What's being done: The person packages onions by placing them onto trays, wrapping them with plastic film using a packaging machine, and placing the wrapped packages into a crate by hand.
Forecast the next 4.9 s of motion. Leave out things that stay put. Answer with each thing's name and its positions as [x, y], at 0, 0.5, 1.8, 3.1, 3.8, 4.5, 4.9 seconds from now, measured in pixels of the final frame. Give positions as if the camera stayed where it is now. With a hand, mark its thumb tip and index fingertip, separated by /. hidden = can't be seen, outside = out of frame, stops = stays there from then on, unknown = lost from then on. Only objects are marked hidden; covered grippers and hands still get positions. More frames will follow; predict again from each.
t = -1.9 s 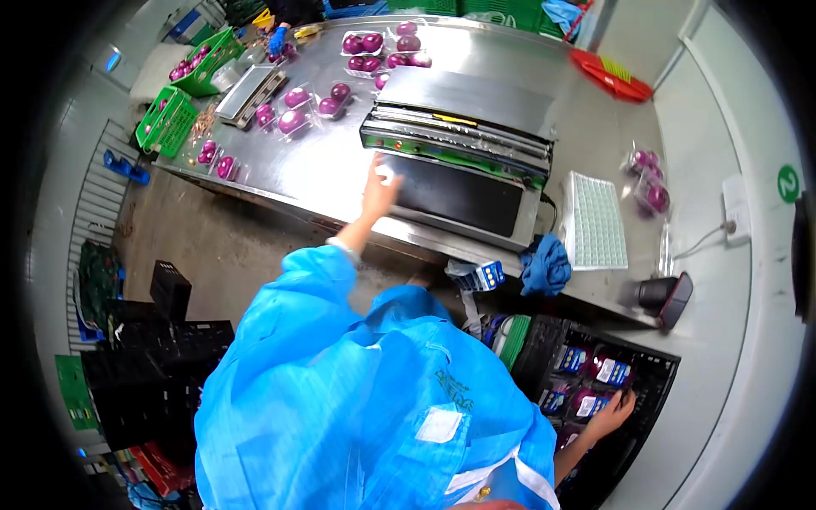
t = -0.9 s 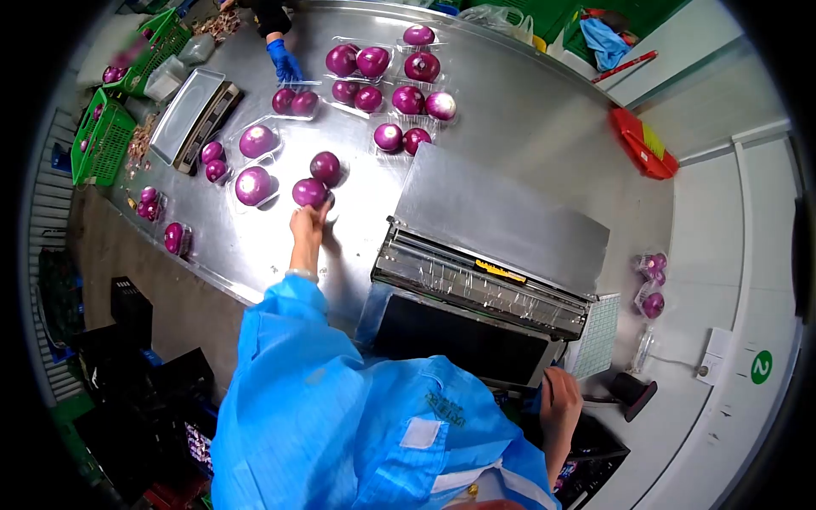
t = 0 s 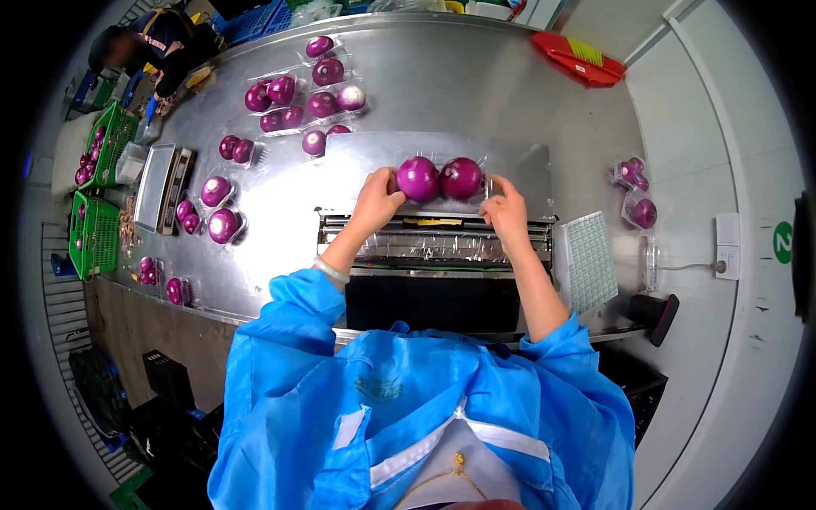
clear tray with two red onions: [440, 178] [437, 187] [441, 251] [454, 334] [486, 427] [610, 390] hidden
left hand: [400, 196]/[395, 183] [376, 239]/[365, 241] [395, 206]/[405, 239] [457, 306]/[474, 291] [533, 455]/[545, 453] [549, 344]/[553, 341] [392, 249]/[393, 243]
right hand: [483, 205]/[486, 181] [498, 242]/[511, 243] [475, 206]/[470, 225] [492, 340]/[494, 331] [536, 474]/[561, 445] [630, 403]/[621, 391] [680, 403]/[684, 395]

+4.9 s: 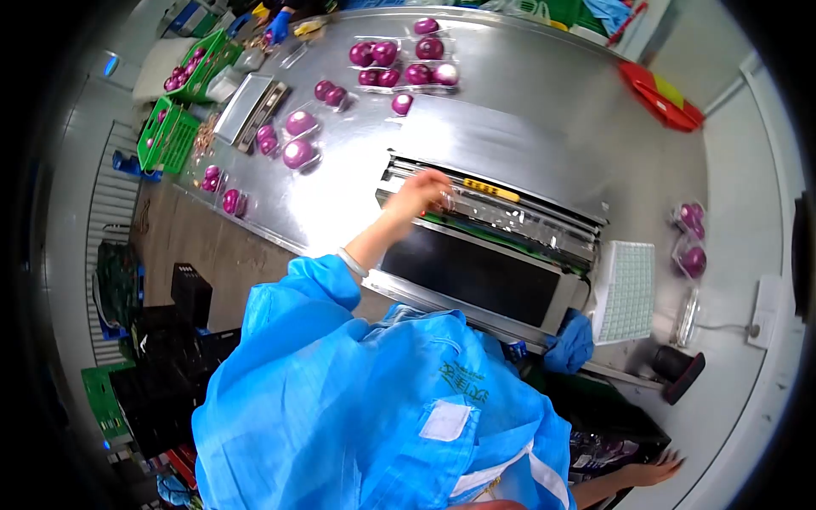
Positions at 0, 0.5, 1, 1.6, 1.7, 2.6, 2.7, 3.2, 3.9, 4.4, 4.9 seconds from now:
clear tray with one large red onion: [298, 154] [298, 154] [300, 158] [311, 149] [331, 130] [513, 154] [513, 154] [513, 154] [508, 168] [478, 267] [483, 281]
clear plastic wrapping film: [504, 219] [504, 219] [504, 219] [504, 219] [504, 219] [487, 218] [489, 224] [514, 137] [504, 189] [495, 221] [495, 221]
left hand: [446, 189]/[448, 186] [325, 143]/[327, 140] [288, 176]/[286, 175] [307, 181]/[295, 177] [317, 164]/[306, 158] [403, 165]/[398, 165] [426, 186]/[414, 185] [413, 49]/[425, 53] [484, 128]/[478, 148] [456, 234]/[444, 240] [423, 227]/[414, 225]

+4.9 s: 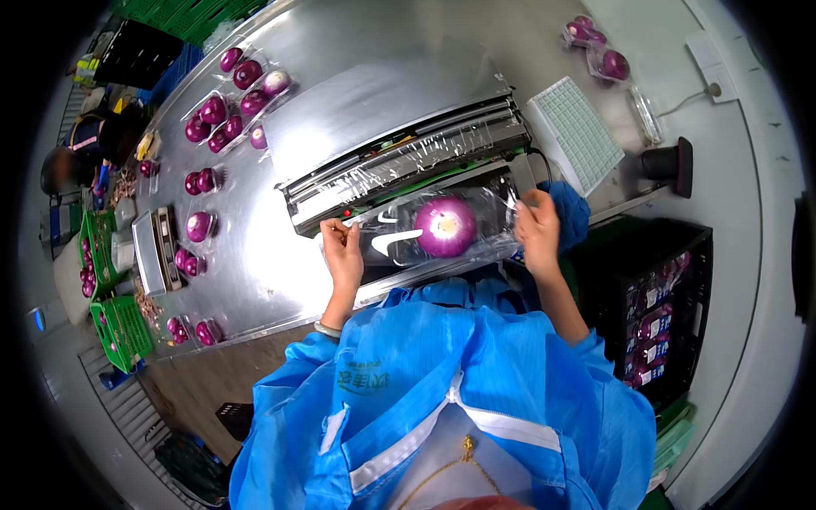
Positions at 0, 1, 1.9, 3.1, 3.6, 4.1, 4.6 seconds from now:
clear tray with one large red onion: [445, 227] [495, 319] [620, 112] [618, 94] stops
clear tray with one large red onion: [200, 226] [200, 226] [200, 226] [200, 226] [244, 271] [279, 144] [375, 112]
left hand: [356, 225]/[347, 231] [533, 284]/[566, 283] [281, 159]/[293, 153] [207, 253]/[202, 262] [268, 293]/[259, 293] [263, 197]/[257, 179] [344, 136]/[333, 128]
right hand: [517, 204]/[522, 198] [547, 273]/[543, 239] [634, 110]/[633, 114] [496, 128]/[491, 116] [466, 179]/[465, 168] [336, 141]/[332, 104] [422, 104]/[417, 93]

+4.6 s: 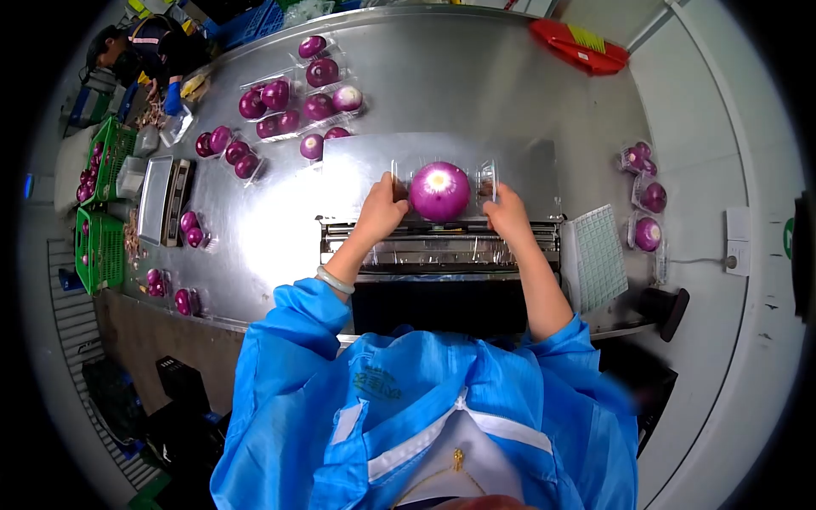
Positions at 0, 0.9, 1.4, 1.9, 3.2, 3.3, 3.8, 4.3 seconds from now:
clear tray with one large red onion: [440, 191] [432, 198] [442, 188] [447, 241] [457, 340] [465, 345] [474, 436] [598, 266]
clear plastic wrapping film: [440, 251] [445, 242] [450, 202] [453, 239] [439, 243] stops
left hand: [404, 202]/[396, 189] [311, 208]/[322, 221] [412, 150]/[406, 156] [410, 199]/[409, 232] [436, 309]/[453, 296] [453, 313]/[469, 301] [492, 421]/[515, 409] [490, 293]/[492, 292]
right hand: [486, 206]/[484, 190] [588, 228]/[580, 239] [469, 145]/[473, 161] [497, 199]/[485, 210] [505, 344]/[510, 337] [488, 343]/[489, 331] [509, 401]/[512, 377] [626, 256]/[610, 246]

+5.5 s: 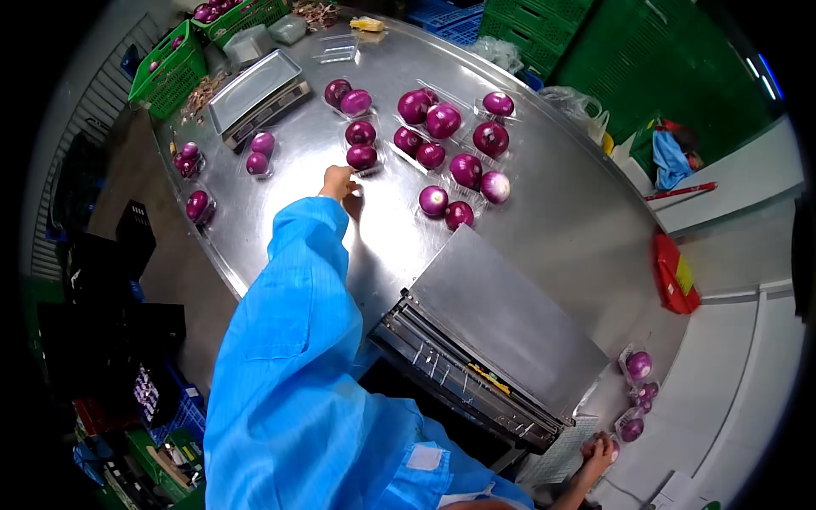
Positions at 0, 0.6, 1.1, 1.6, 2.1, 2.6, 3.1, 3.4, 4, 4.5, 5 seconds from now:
clear tray with two red onions: [361, 145] [334, 247] [528, 349] [531, 370] [531, 370] [525, 369] [481, 461] [446, 451] [443, 478] outside outside
clear plastic wrapping film: [465, 380] [465, 380] [465, 380] [468, 378] [521, 385] [501, 347] [475, 411] [476, 379] stops
left hand: [352, 170]/[350, 172] [308, 272]/[301, 256] [502, 308]/[515, 299] [424, 337]/[415, 329] [489, 339]/[476, 354] [530, 314]/[513, 305] [482, 398]/[460, 412] [437, 410]/[417, 402] [417, 398]/[420, 392] [440, 487]/[461, 477] outside
right hand: [602, 439]/[603, 432] [520, 415]/[525, 404] [551, 374]/[560, 354] [539, 430]/[548, 434] [611, 460]/[603, 459] [561, 342]/[550, 349] [532, 427]/[508, 436] [478, 439]/[476, 434] [472, 498]/[478, 498] [422, 494]/[419, 488] outside

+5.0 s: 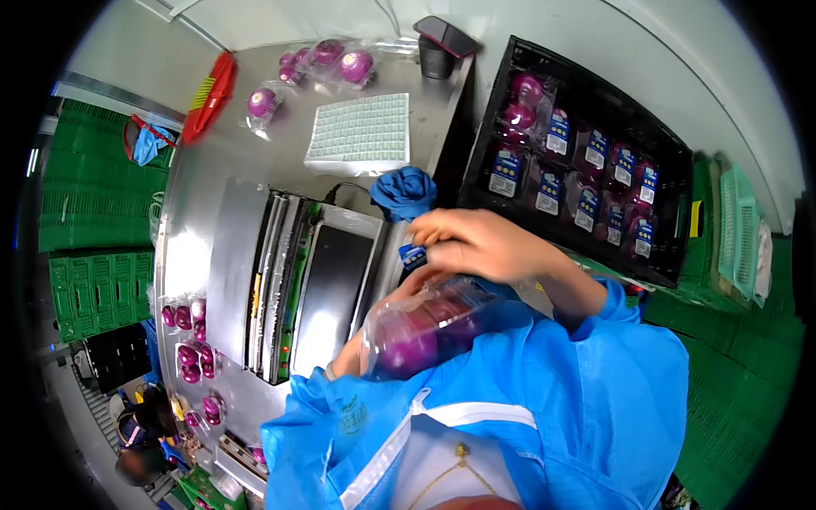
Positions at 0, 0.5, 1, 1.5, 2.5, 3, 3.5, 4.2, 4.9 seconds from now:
clear tray with two red onions: [427, 334] [545, 153] [515, 134] hidden hidden hidden hidden hidden hidden
clear tray with two red onions: [264, 456] [264, 456] [264, 456] [264, 456] [236, 415] [231, 282] [233, 277] [235, 279] [305, 316]
clear plastic wrapping film: [281, 287] [281, 287] [281, 287] [281, 287] [281, 287] [281, 287] [284, 293] [238, 278] [254, 307]
left hand: [421, 299]/[444, 266] [397, 202]/[401, 199] [312, 292]/[313, 288] [276, 448]/[277, 447] [260, 432]/[255, 434] [233, 319]/[228, 320] [257, 342]/[261, 349] [201, 296]/[208, 298] [264, 335]/[291, 338]
right hand: [428, 278]/[414, 252] [571, 129]/[548, 135] [512, 140]/[504, 145] [383, 182]/[376, 172] [255, 322]/[250, 321] [239, 259]/[230, 247] [272, 247]/[278, 234] [205, 250]/[217, 247] [262, 293]/[283, 289]

